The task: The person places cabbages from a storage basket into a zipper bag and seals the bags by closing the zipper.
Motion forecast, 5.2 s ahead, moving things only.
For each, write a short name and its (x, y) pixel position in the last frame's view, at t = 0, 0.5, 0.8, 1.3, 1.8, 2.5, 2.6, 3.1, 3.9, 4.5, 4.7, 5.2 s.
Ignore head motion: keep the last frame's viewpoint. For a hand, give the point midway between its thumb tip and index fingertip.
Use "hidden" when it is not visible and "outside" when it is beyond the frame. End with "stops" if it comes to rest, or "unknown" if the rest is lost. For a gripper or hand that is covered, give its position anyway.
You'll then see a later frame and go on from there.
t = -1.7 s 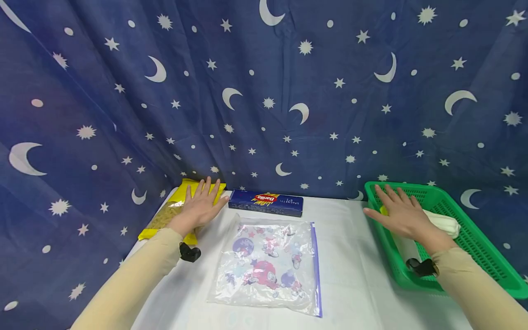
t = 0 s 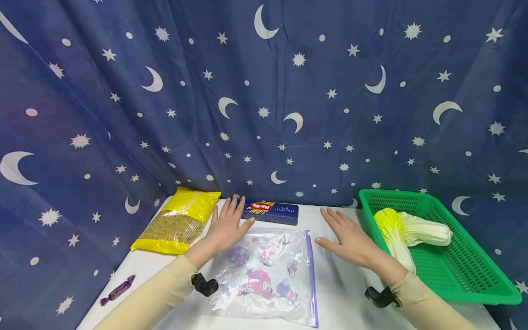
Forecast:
clear printed zipper bag with purple zipper: (265, 275) (265, 275) (265, 275) (265, 275) (265, 275) (271, 270) (270, 269) (269, 264) (263, 254) stops
left hand: (249, 209) (272, 228) (283, 239) (297, 250) (304, 268) (306, 275) (304, 275) (294, 273) (288, 262) (290, 253) (289, 251) (287, 248)
right hand: (318, 223) (319, 226) (321, 231) (321, 243) (323, 250) (324, 254) (323, 254) (316, 256) (309, 260) (305, 252) (303, 250) (302, 246)

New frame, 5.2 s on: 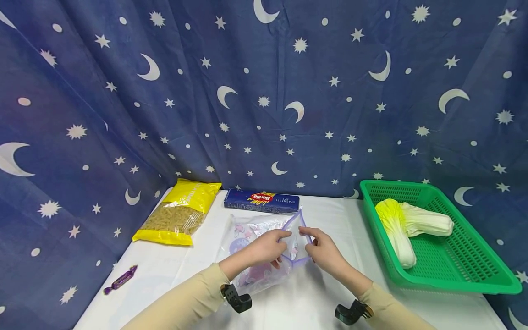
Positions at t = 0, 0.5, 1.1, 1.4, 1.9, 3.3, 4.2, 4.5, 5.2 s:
clear printed zipper bag with purple zipper: (264, 250) (266, 250) (269, 243) (267, 246) (264, 245) (260, 243) stops
left hand: (288, 239) (286, 241) (280, 230) (273, 224) (267, 219) (271, 220) stops
right hand: (302, 238) (303, 237) (299, 238) (302, 240) (301, 235) (324, 225) (408, 203) (410, 210) (411, 221)

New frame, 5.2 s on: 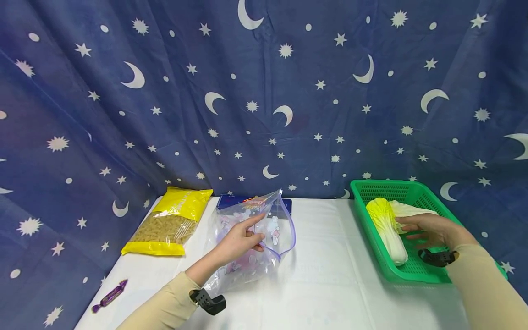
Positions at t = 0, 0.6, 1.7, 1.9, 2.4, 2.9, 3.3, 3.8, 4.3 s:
yellow and white napa cabbage: (387, 230) (386, 230) (386, 229) (388, 227) (397, 220) (392, 202) (376, 197) (345, 203) (323, 210)
right hand: (400, 219) (391, 231) (389, 233) (391, 230) (404, 216) (401, 199) (385, 195) (354, 200) (330, 208)

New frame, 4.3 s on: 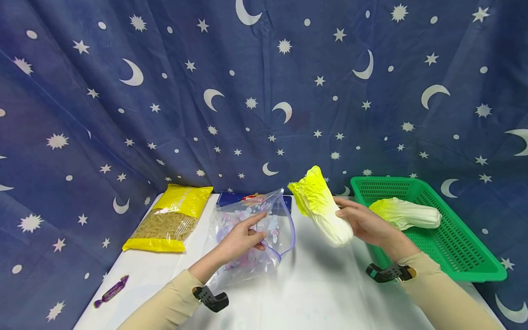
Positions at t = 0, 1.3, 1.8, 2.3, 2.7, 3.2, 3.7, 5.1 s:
clear printed zipper bag with purple zipper: (251, 241) (252, 231) (248, 230) (248, 231) (249, 232) (250, 233) (252, 234) (258, 233)
yellow and white napa cabbage: (322, 207) (302, 238) (301, 239) (301, 235) (300, 229) (295, 227) (291, 222) (288, 225)
left hand: (266, 224) (265, 219) (269, 220) (275, 226) (276, 228) stops
right hand: (329, 205) (306, 232) (304, 232) (305, 225) (304, 222) (301, 223) (298, 219) (294, 222)

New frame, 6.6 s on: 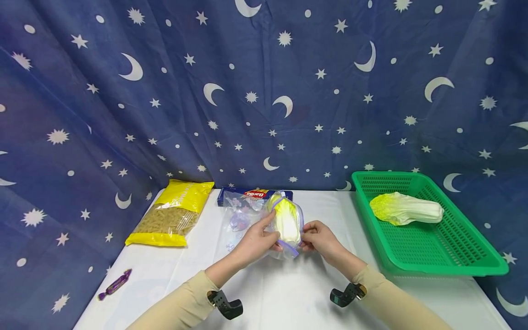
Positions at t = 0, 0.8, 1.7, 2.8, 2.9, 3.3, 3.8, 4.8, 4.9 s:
clear printed zipper bag with purple zipper: (259, 226) (261, 227) (267, 227) (274, 217) (274, 217) (274, 215) (275, 214) (276, 217) (274, 219)
yellow and white napa cabbage: (286, 221) (280, 221) (278, 212) (278, 193) (278, 193) (278, 194) (276, 204) (277, 214) (276, 218)
left hand: (277, 222) (265, 223) (258, 209) (258, 182) (258, 180) (258, 177) (258, 177) (249, 184) (249, 186)
right hand: (301, 232) (300, 220) (299, 205) (301, 179) (301, 178) (301, 177) (301, 177) (296, 178) (295, 181)

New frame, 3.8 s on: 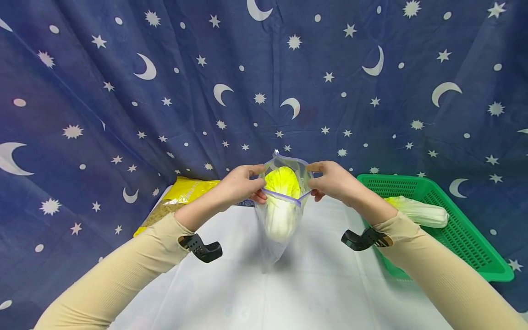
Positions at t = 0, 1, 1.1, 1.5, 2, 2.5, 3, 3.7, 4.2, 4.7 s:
clear printed zipper bag with purple zipper: (280, 213) (281, 216) (279, 217) (275, 218) (275, 219) (255, 216) (246, 220) (256, 227) (259, 228) (261, 231)
yellow and white napa cabbage: (282, 203) (283, 213) (281, 216) (274, 226) (272, 234) (242, 228) (226, 231) (229, 234) (232, 231) (233, 230)
left hand: (265, 176) (256, 182) (256, 184) (254, 184) (248, 182) (240, 174) (251, 180) (268, 198) (276, 203) (277, 205)
right hand: (307, 177) (302, 177) (301, 181) (299, 184) (298, 182) (285, 191) (279, 208) (296, 217) (305, 214) (352, 193)

